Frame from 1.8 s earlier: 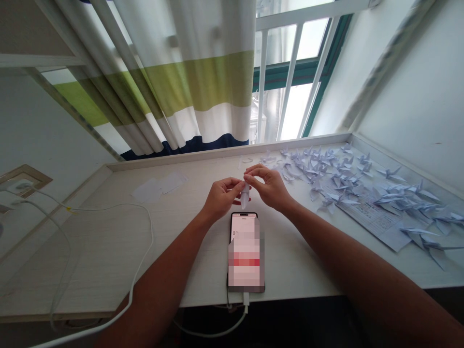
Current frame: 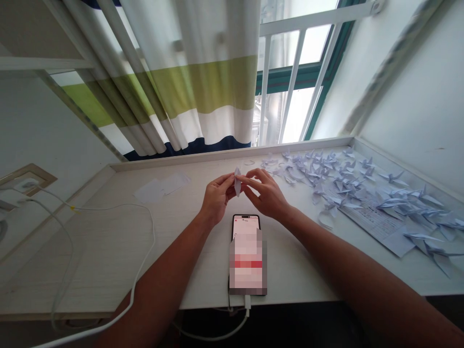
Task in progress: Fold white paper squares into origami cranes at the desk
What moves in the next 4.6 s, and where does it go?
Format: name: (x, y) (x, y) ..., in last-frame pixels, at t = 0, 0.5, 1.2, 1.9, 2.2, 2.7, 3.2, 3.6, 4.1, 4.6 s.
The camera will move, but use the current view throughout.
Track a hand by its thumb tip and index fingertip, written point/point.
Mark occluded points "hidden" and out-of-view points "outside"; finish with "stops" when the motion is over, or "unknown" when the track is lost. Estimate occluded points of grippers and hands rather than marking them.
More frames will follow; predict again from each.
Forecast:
white origami crane: (238, 183) (238, 184) (241, 180) (244, 178) stops
left hand: (237, 174)/(240, 173) (238, 174)/(240, 175) (243, 180)/(241, 178) (246, 181)/(245, 179) (247, 181)/(245, 178) (249, 183)/(248, 179) (249, 183)/(249, 179) (245, 179)/(248, 179) (245, 179)/(247, 182) (241, 176)/(237, 175)
right hand: (243, 187)/(232, 178) (245, 188)/(235, 184) (244, 184)/(245, 185) (245, 179)/(249, 182) (243, 180)/(248, 180) stops

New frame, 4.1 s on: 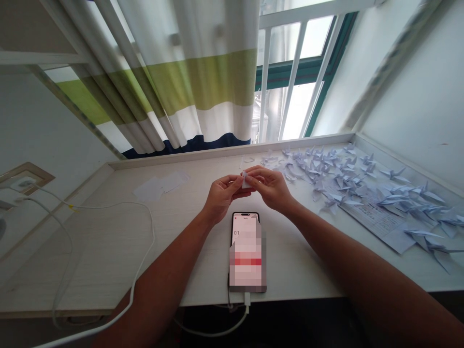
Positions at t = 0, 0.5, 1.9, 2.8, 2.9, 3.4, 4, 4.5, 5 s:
white origami crane: (246, 181) (246, 178) (248, 178) (240, 175) stops
left hand: (244, 176)/(247, 180) (241, 174)/(236, 173) (247, 178)/(245, 176) (241, 176)/(236, 175) (240, 176)/(235, 176) (244, 178)/(241, 175) (245, 178)/(237, 171) (248, 179)/(246, 177) (245, 178)/(243, 178)
right hand: (246, 178)/(243, 179) (245, 175)/(244, 177) (247, 176)/(247, 178) (243, 180)/(240, 178) (243, 179)/(240, 178) (244, 179)/(244, 176) (243, 179)/(246, 171) (245, 177)/(245, 175) (242, 180)/(240, 168)

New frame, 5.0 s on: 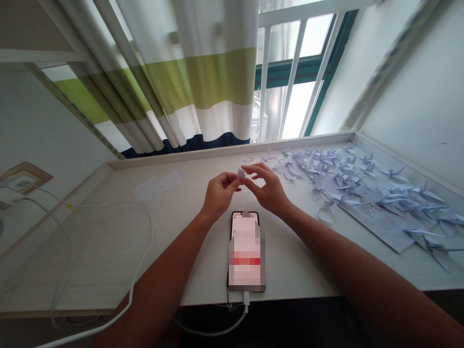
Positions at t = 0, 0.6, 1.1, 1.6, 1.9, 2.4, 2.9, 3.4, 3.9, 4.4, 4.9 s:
white origami crane: (241, 175) (239, 175) (237, 176) (242, 182) (248, 186) (251, 190) (254, 189) (240, 178) stops
left hand: (244, 178)/(243, 177) (244, 180)/(242, 177) (241, 177)/(241, 175) (247, 181)/(241, 175) (254, 190)/(243, 178) (253, 197)/(253, 180) (257, 195)/(257, 190) (244, 178)/(239, 176) (242, 177)/(239, 177) (242, 175)/(242, 178) (248, 181)/(247, 179)
right hand: (241, 179)/(239, 167) (243, 181)/(240, 183) (241, 184)/(239, 185) (250, 173)/(246, 170) (250, 177)/(249, 182) (252, 181)/(254, 187) (253, 182)/(255, 187) (246, 180)/(244, 176) (239, 180)/(239, 180) (240, 177)/(243, 181) (242, 177)/(243, 176)

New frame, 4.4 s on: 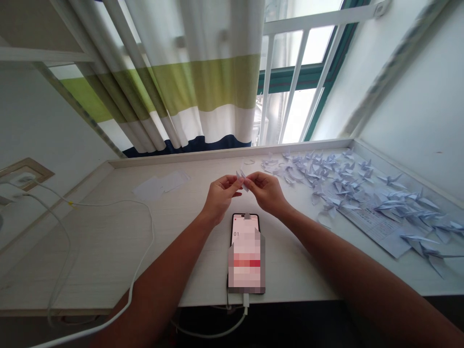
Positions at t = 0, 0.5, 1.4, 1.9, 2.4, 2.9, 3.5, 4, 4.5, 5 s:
left hand: (244, 177)/(244, 180) (250, 183)/(248, 182) (253, 186)/(250, 185) (251, 186)/(248, 183) (250, 185)/(249, 183) (249, 184)/(247, 183) (252, 187)/(246, 183) (250, 185)/(242, 178) (246, 181)/(241, 179) (242, 177)/(242, 173)
right hand: (242, 180)/(245, 184) (244, 179)/(246, 178) (250, 178)/(256, 175) (251, 176)/(251, 173) (249, 177)/(249, 180) (251, 171)/(247, 176) (245, 181)/(246, 183) (248, 175)/(246, 184) (242, 183)/(241, 184) (247, 181)/(242, 185)

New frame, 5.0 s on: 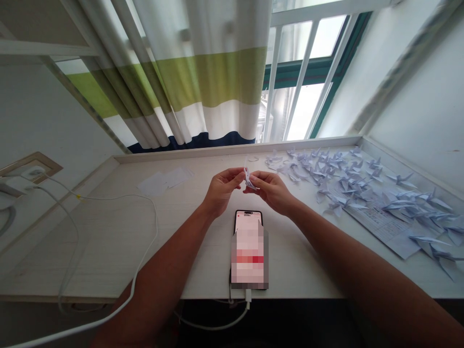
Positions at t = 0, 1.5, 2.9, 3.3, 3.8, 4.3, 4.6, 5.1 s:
right hand: (251, 177)/(246, 182) (247, 178)/(246, 179) (250, 176)/(249, 176) (248, 176)/(249, 176) (249, 176)/(249, 177) (249, 175)/(250, 177) (258, 169)/(252, 169) (252, 181)/(248, 171)

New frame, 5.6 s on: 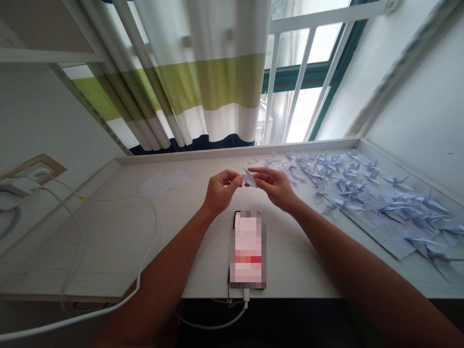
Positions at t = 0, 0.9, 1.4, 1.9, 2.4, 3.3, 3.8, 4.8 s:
white origami crane: (249, 179) (247, 175) (248, 175) (252, 177) (256, 172) (344, 161) hidden hidden
left hand: (243, 177)/(243, 179) (241, 176)/(241, 175) (247, 179)/(243, 177) (250, 180)/(244, 177) (255, 177)/(249, 167) (341, 162)/(339, 163) (281, 159)/(282, 153) (156, 191)/(161, 188)
right hand: (252, 181)/(247, 170) (250, 182)/(247, 178) (252, 178)/(253, 176) (257, 172)/(255, 172) (258, 166)/(257, 171) (350, 161)/(348, 162) (316, 153)/(323, 158) (175, 181)/(180, 182)

